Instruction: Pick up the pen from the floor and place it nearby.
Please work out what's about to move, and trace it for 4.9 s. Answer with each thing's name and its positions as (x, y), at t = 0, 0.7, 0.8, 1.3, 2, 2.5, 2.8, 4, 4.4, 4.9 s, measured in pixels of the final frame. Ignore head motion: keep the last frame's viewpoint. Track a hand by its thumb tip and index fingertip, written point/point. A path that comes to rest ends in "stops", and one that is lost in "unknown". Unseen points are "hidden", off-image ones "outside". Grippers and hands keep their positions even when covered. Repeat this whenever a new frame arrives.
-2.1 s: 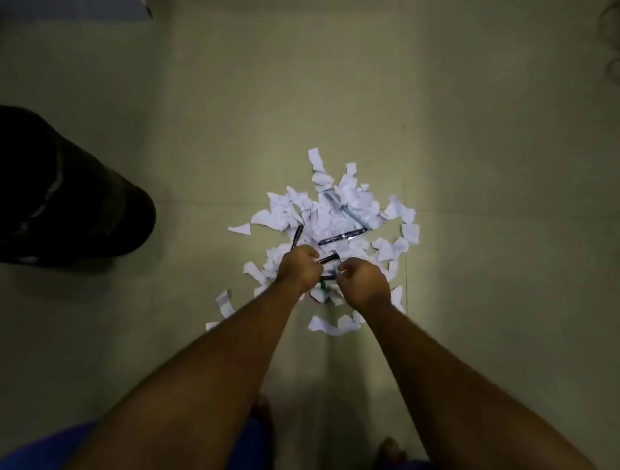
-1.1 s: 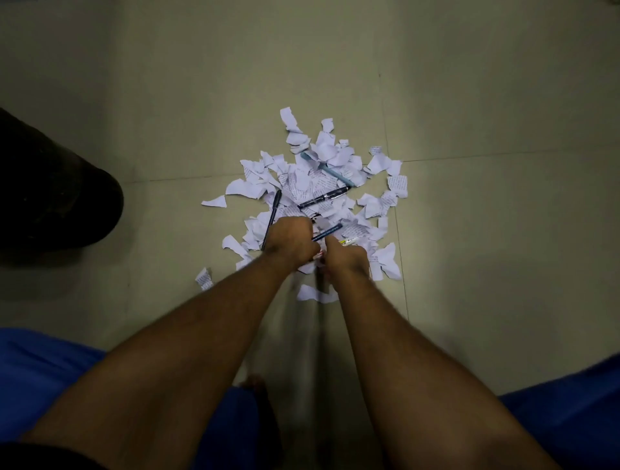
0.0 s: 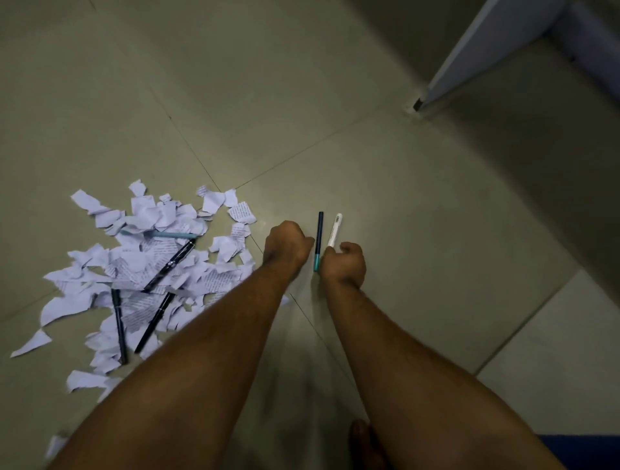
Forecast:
black pen with silver trim: (170, 266) (170, 266) (172, 260) (156, 265) (251, 242) (348, 240) (353, 238) stops
black pen: (155, 323) (152, 311) (156, 309) (167, 307) (273, 255) (360, 255) (359, 244) stops
slim black capped pen: (119, 325) (119, 325) (119, 325) (119, 325) (119, 325) (119, 325) (119, 325) (120, 306) (133, 289) (232, 251)
light blue pen: (165, 235) (165, 235) (165, 235) (165, 235) (165, 235) (165, 235) (165, 235) (146, 227) (138, 242) (251, 229)
left hand: (312, 236)/(303, 241) (140, 283)/(137, 274) (151, 274)/(152, 269) (143, 284)/(141, 280) (244, 255)/(241, 256) (349, 254)/(344, 250) (320, 248)/(323, 248) (120, 317)/(106, 313) (132, 289)/(123, 295) (235, 251)/(227, 249)
right hand: (330, 247)/(342, 246) (162, 291)/(179, 299) (161, 293)/(180, 298) (156, 296)/(182, 294) (273, 248)/(276, 246) (361, 253)/(365, 249) (351, 251)/(351, 245) (169, 237)/(161, 220) (147, 250)/(149, 237) (249, 248)/(254, 243)

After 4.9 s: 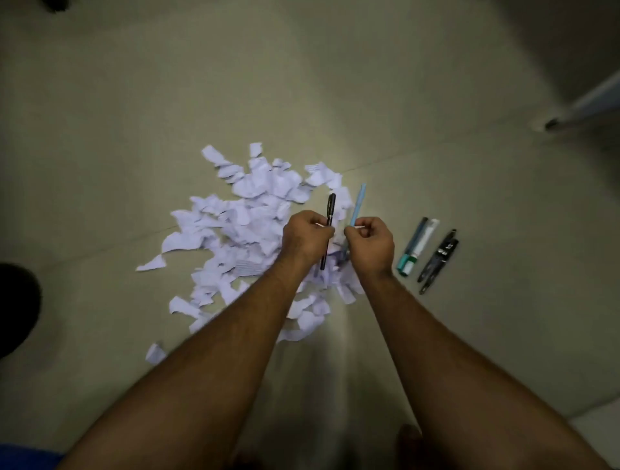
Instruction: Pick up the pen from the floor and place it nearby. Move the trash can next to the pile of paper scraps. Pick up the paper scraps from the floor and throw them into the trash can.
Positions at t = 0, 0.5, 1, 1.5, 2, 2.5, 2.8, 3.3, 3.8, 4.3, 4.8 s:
slim black capped pen: (327, 230) (432, 269) (455, 256) stops
light blue pen: (356, 213) (453, 278) (465, 260) stops
black trash can: (16, 305) (16, 305) (16, 305) (16, 305) outside outside outside outside outside stops
white paper scraps: (254, 233) (254, 233) (254, 233) (254, 233) (254, 233) (254, 233) (254, 233) (254, 233) (254, 233) (254, 233) (245, 249)
left hand: (335, 230)/(330, 226) (450, 267)/(446, 260) (426, 237)/(428, 235) (168, 163)/(170, 156) outside outside outside outside (167, 368)/(136, 368) (214, 321)/(189, 305) (216, 282)/(196, 257)
right hand: (347, 231)/(353, 227) (458, 287)/(459, 284) (459, 240)/(451, 247) (198, 135)/(195, 141) outside outside outside outside (192, 318)/(197, 301) (239, 280)/(234, 263) (251, 262)/(262, 228)

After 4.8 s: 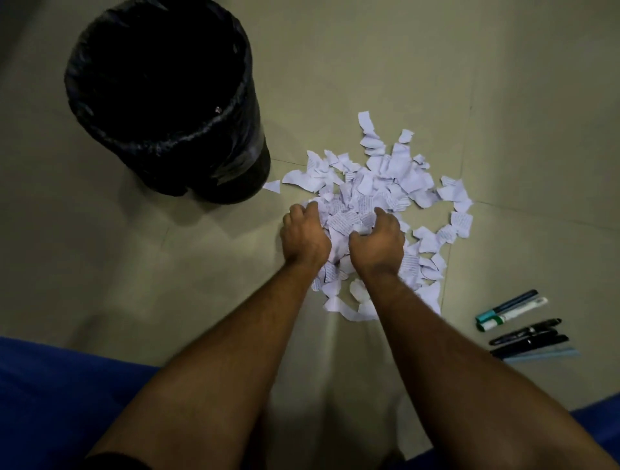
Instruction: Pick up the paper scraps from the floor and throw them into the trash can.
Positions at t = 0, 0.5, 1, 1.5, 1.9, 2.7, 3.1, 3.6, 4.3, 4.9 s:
white paper scraps: (354, 218) (354, 222) (348, 223) (334, 161) outside (342, 222) (342, 222) (372, 216) (360, 228) (270, 32)
left hand: (317, 231)/(312, 201) (337, 248)/(335, 222) (324, 223)/(317, 219) (310, 162)/(305, 157) outside/(110, 5) (278, 69)/(286, 68) (345, 212)/(346, 183) (362, 242)/(356, 201) (333, 219)/(336, 215) (256, 48)/(270, 47)
right hand: (355, 233)/(379, 210) (346, 255)/(354, 231) (363, 236)/(362, 236) (342, 161)/(345, 168) outside/(157, 19) (306, 59)/(305, 56) (382, 215)/(407, 201) (359, 239)/(381, 207) (373, 226)/(372, 220) (296, 62)/(294, 40)

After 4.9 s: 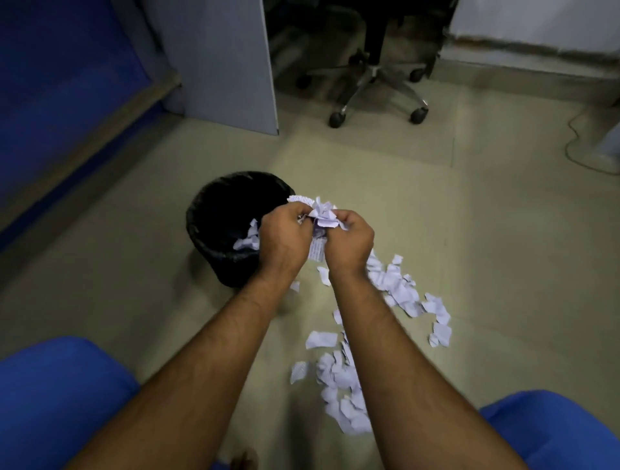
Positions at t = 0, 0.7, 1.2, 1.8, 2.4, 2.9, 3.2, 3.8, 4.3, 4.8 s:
white paper scraps: (318, 219) (371, 281) (371, 281) (357, 353) (354, 345) (348, 340) (345, 351) (347, 289) (241, 187) (360, 270)
left hand: (307, 218)/(313, 217) (240, 210)/(243, 202) (344, 270)/(343, 268) (355, 367)/(327, 341) (354, 384)/(340, 339) (340, 362)/(338, 330) (336, 353)/(332, 343) (330, 289)/(330, 301) (242, 193)/(241, 197) (265, 190)/(265, 188)
right hand: (325, 223)/(326, 214) (257, 211)/(251, 196) (349, 273)/(345, 262) (361, 366)/(373, 357) (355, 361)/(369, 337) (341, 361)/(349, 335) (348, 351)/(349, 351) (353, 289)/(349, 295) (257, 191)/(256, 195) (281, 198)/(279, 183)

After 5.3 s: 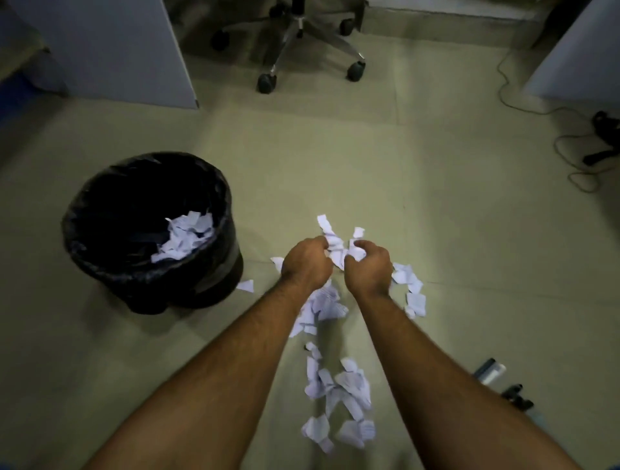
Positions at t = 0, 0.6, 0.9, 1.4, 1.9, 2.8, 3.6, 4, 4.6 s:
white paper scraps: (331, 291) (379, 283) (357, 285) (343, 322) (339, 295) (152, 237) (318, 387) (350, 397) (340, 353)
left hand: (324, 258)/(328, 245) (361, 292)/(356, 274) (345, 309)/(331, 263) (322, 317)/(321, 312) (306, 292)/(313, 289) (163, 225)/(153, 210) (281, 243)/(288, 239) (331, 388)/(322, 383) (323, 344)/(321, 348)
right hand: (352, 255)/(352, 248) (367, 292)/(377, 277) (349, 295)/(368, 269) (339, 321)/(339, 318) (339, 284)/(339, 284) (163, 200)/(176, 184) (292, 231)/(285, 233) (362, 395)/(372, 389) (352, 350)/(356, 344)

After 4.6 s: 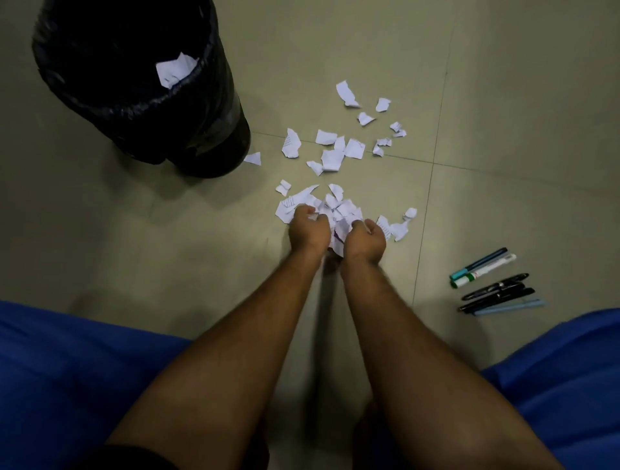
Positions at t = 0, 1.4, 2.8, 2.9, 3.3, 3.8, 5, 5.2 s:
white paper scraps: (337, 218) (335, 189) (341, 186) (341, 190) (339, 200) (341, 198) (319, 184) (285, 110)
left hand: (324, 214)/(323, 220) (314, 161)/(316, 138) (376, 141)/(373, 118) (370, 152)/(369, 136) (335, 195)/(328, 164) (341, 227)/(324, 186) (301, 183)/(305, 182) (278, 137)/(288, 138)
right hand: (354, 224)/(361, 220) (354, 184)/(382, 170) (355, 187)/(389, 169) (356, 189)/(386, 170) (362, 193)/(387, 180) (347, 223)/(369, 208) (333, 186)/(325, 194) (305, 134)/(299, 140)

